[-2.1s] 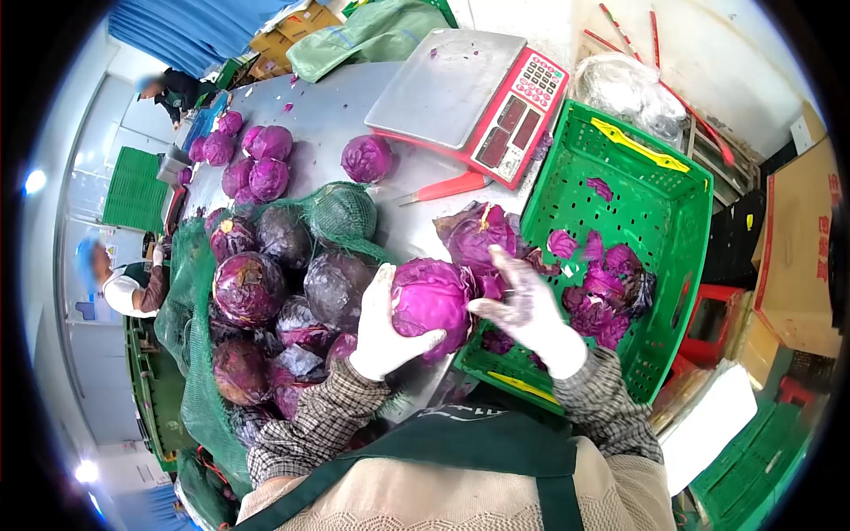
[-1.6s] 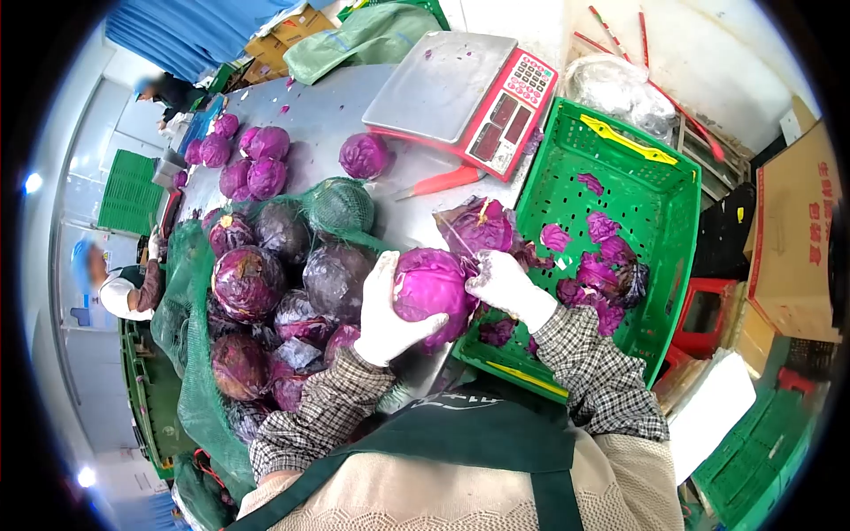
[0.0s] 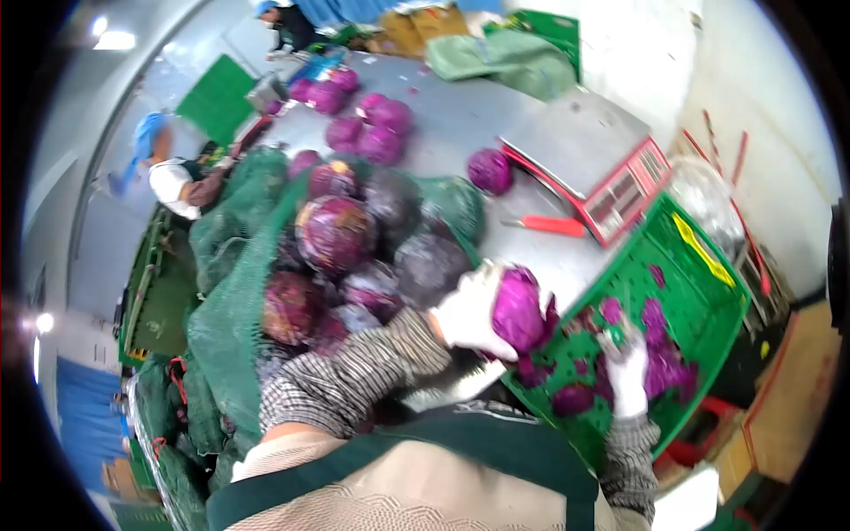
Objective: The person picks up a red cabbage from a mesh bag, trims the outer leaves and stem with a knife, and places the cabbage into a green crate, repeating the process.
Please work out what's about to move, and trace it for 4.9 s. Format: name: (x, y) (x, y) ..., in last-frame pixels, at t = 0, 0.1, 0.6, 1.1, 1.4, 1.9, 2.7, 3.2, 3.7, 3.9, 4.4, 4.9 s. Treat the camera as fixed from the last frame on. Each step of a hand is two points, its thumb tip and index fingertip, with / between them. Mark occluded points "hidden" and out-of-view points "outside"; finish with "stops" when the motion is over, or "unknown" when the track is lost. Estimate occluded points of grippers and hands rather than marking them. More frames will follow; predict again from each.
large bright purple cabbage: (511, 309) (516, 308) (516, 306) (522, 304) (517, 317) (523, 303) (537, 293) (550, 287) (507, 313) (513, 314) (507, 320) (512, 326)
knife with curved dark blade: (624, 319) (613, 316) (544, 300) (584, 303) (574, 301) (606, 307) (582, 298) (630, 309) (669, 317) (649, 339) (535, 317) (556, 311)
left hand: (509, 355)/(497, 262) (513, 351)/(501, 258) (512, 342)/(511, 254) (530, 328)/(498, 252) (524, 341)/(486, 270) (537, 299)/(512, 252) (544, 257)/(522, 235) (555, 252)/(545, 242) (492, 317)/(499, 273) (530, 290)/(510, 261) (517, 289)/(481, 269) (515, 304)/(487, 284)
right hand: (603, 339)/(610, 320) (563, 337)/(575, 307) (534, 330)/(538, 308) (555, 335)/(566, 319) (548, 332)/(553, 315) (592, 328)/(589, 332) (575, 318)/(587, 298) (576, 300)/(576, 294) (654, 342)/(648, 334) (646, 344)/(653, 326) (530, 344)/(553, 314) (555, 327)/(561, 313)

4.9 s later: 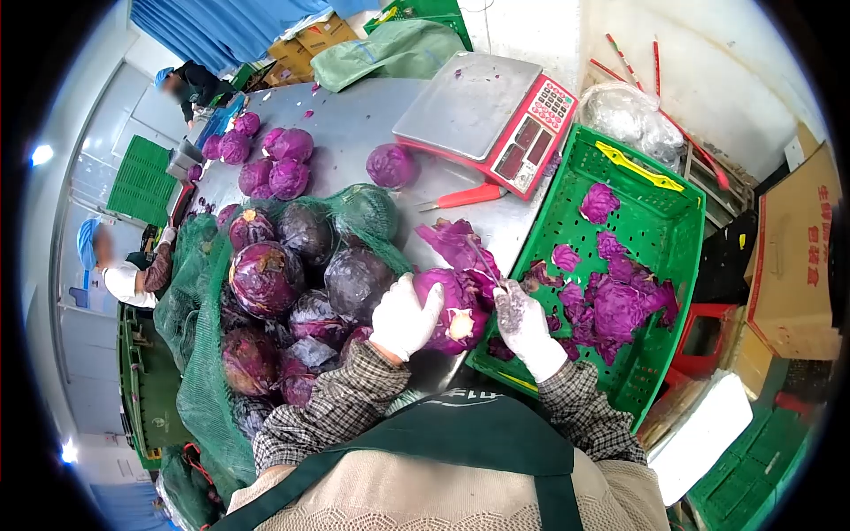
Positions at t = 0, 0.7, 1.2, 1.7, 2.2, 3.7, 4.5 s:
large bright purple cabbage: (446, 311) (444, 310) (450, 303) (458, 309) (448, 303) (452, 309) (475, 324)
knife with curved dark blade: (489, 281) hidden hidden (543, 235) hidden hidden (481, 313)
left hand: (439, 289)/(409, 278) (432, 285)/(419, 267) (445, 271)/(421, 262) (459, 299)/(443, 265) (446, 278)/(446, 255) (436, 268)/(441, 279) (491, 359)/(446, 288)
right hand: (493, 297)/(495, 281) (592, 280)/(598, 267) (474, 307)/(483, 271) (539, 262)/(536, 255) (484, 312)/(481, 276) (596, 323)/(606, 305) (505, 338)/(513, 304)

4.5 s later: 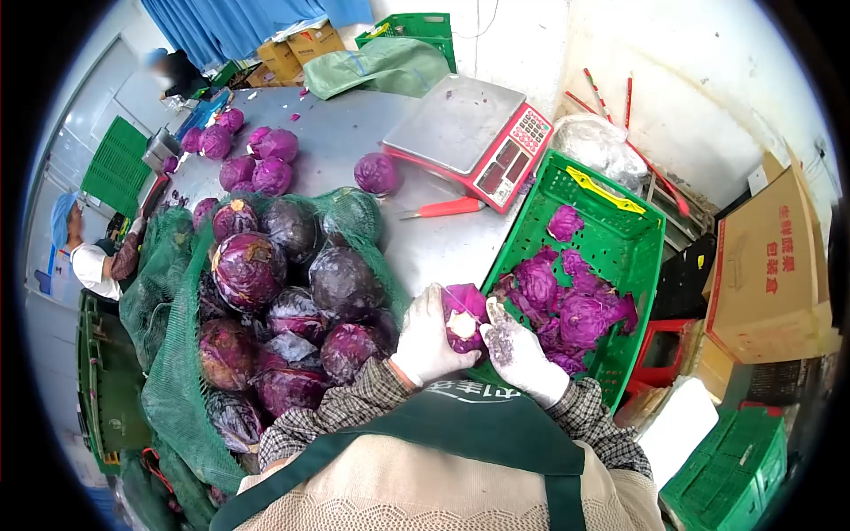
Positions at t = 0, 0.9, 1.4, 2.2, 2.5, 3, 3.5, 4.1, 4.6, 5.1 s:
large bright purple cabbage: (460, 319) (463, 327) (442, 311) (429, 264) (434, 305) (450, 302) (468, 274) (473, 260) (473, 248) (476, 261)
knife with curved dark blade: (465, 309) (520, 246) (474, 273) (565, 295) (482, 282) (488, 253) (481, 268) (488, 265) (471, 221) (472, 222)
left hand: (474, 352)/(433, 285) (467, 362)/(444, 303) (436, 334)/(412, 269) (385, 252)/(425, 248) (400, 287)/(432, 283) (432, 347)/(425, 270) (478, 313)/(451, 253) (490, 285)/(461, 249) (503, 264)/(475, 240) (504, 269)/(487, 242)
right hand: (488, 332)/(493, 302) (534, 263)/(532, 262) (470, 304)/(478, 282) (560, 326)/(573, 307) (472, 326)/(484, 284) (477, 289)/(475, 272) (492, 295)/(497, 274) (493, 283)/(511, 257) (491, 237)/(489, 241) (480, 233)/(485, 244)

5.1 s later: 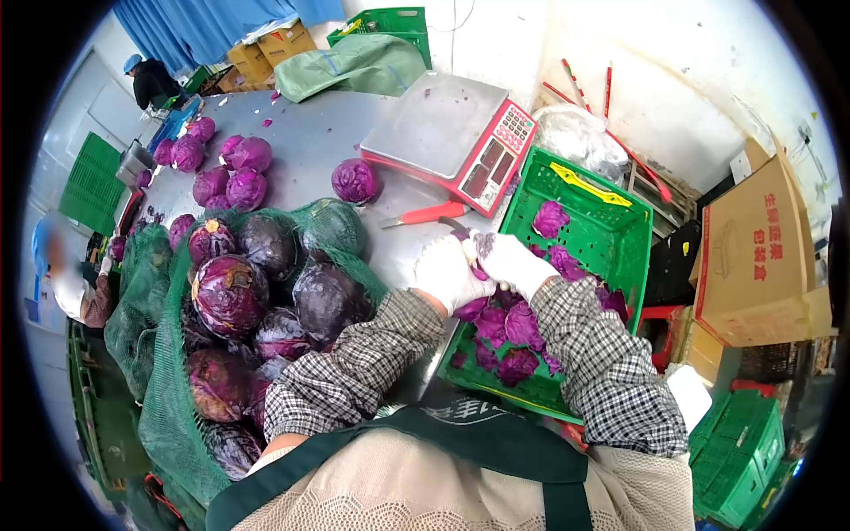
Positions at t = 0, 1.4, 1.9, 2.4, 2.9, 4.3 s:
large bright purple cabbage: (467, 273) (470, 330) (439, 337) (442, 334) (433, 324) (410, 295)
knife with curved dark blade: (461, 231) (460, 291) (557, 283) (548, 302) (496, 308) (478, 263)
left hand: (497, 280)/(478, 252) (479, 368)/(445, 284) (446, 379)/(405, 306) (448, 373)/(410, 301) (438, 333)/(410, 292) (364, 312)/(392, 260)
right hand: (470, 243)/(475, 254) (474, 332)/(488, 301) (545, 309)/(561, 288) (549, 326)/(550, 313) (478, 341)/(485, 330) (460, 338)/(478, 280)

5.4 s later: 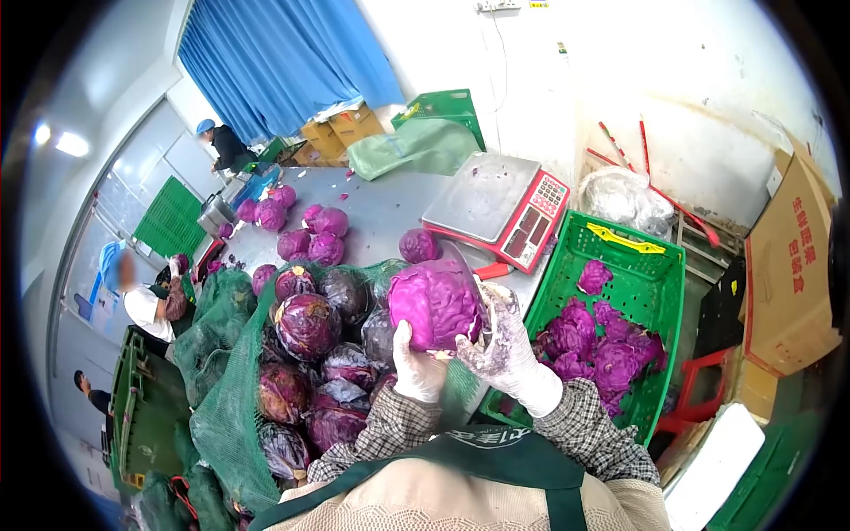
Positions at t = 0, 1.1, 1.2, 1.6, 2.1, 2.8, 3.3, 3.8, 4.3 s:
large bright purple cabbage: (436, 307) (431, 275) (441, 275) (428, 268) (387, 265) (395, 264) (385, 298) (321, 190) (327, 224)
knife with curved dark blade: (473, 283) (472, 239) (472, 229) (451, 239) (439, 313) (485, 285) (512, 268) (479, 297) (479, 295)
left hand: (401, 322)/(425, 294) (395, 280)/(429, 252) (389, 283)/(418, 260) (371, 284)/(396, 267) (334, 267)/(364, 242) (375, 260)/(360, 248) (359, 268)/(380, 248) (294, 190)/(312, 178) (302, 223)/(325, 221)
right hand: (462, 339)/(478, 280) (463, 290)/(479, 249) (455, 295)/(465, 264) (436, 289)/(446, 273) (441, 361)/(434, 324) (395, 295)/(395, 283) (491, 304)/(493, 291) (467, 329)/(465, 317) (477, 327)/(468, 325)

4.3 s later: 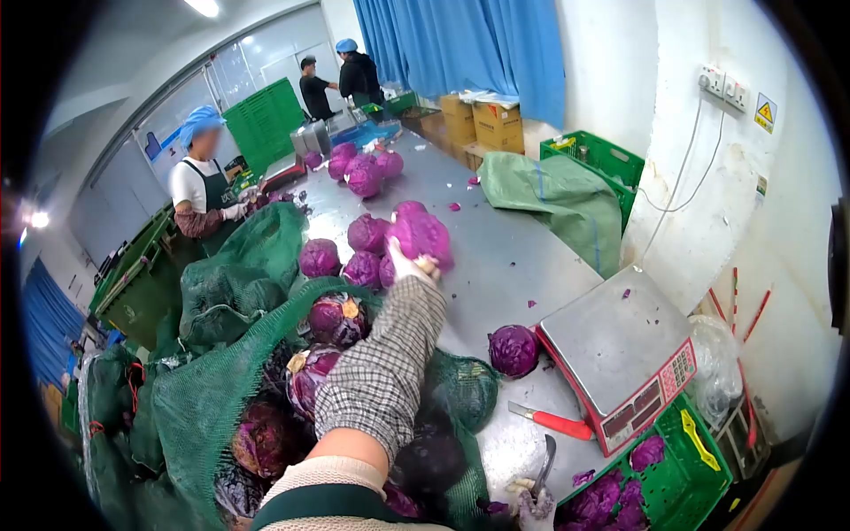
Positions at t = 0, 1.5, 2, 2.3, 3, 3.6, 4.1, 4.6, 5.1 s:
large bright purple cabbage: (420, 240) (371, 235) stops
knife with curved dark blade: (546, 465) (456, 515) outside outside (499, 528) (554, 528) outside outside outside
small dark purple cabbage: (402, 502) (409, 519) outside outside outside (486, 519) (486, 530) (475, 528) outside
left hand: (389, 236)/(420, 248) outside/(371, 526) outside/(453, 527) outside/(455, 526) outside/(447, 528) outside/(482, 522) outside/(488, 527) outside/(469, 525) outside
right hand: (520, 496)/(513, 490) outside/(437, 523) outside outside outside outside outside outside outside

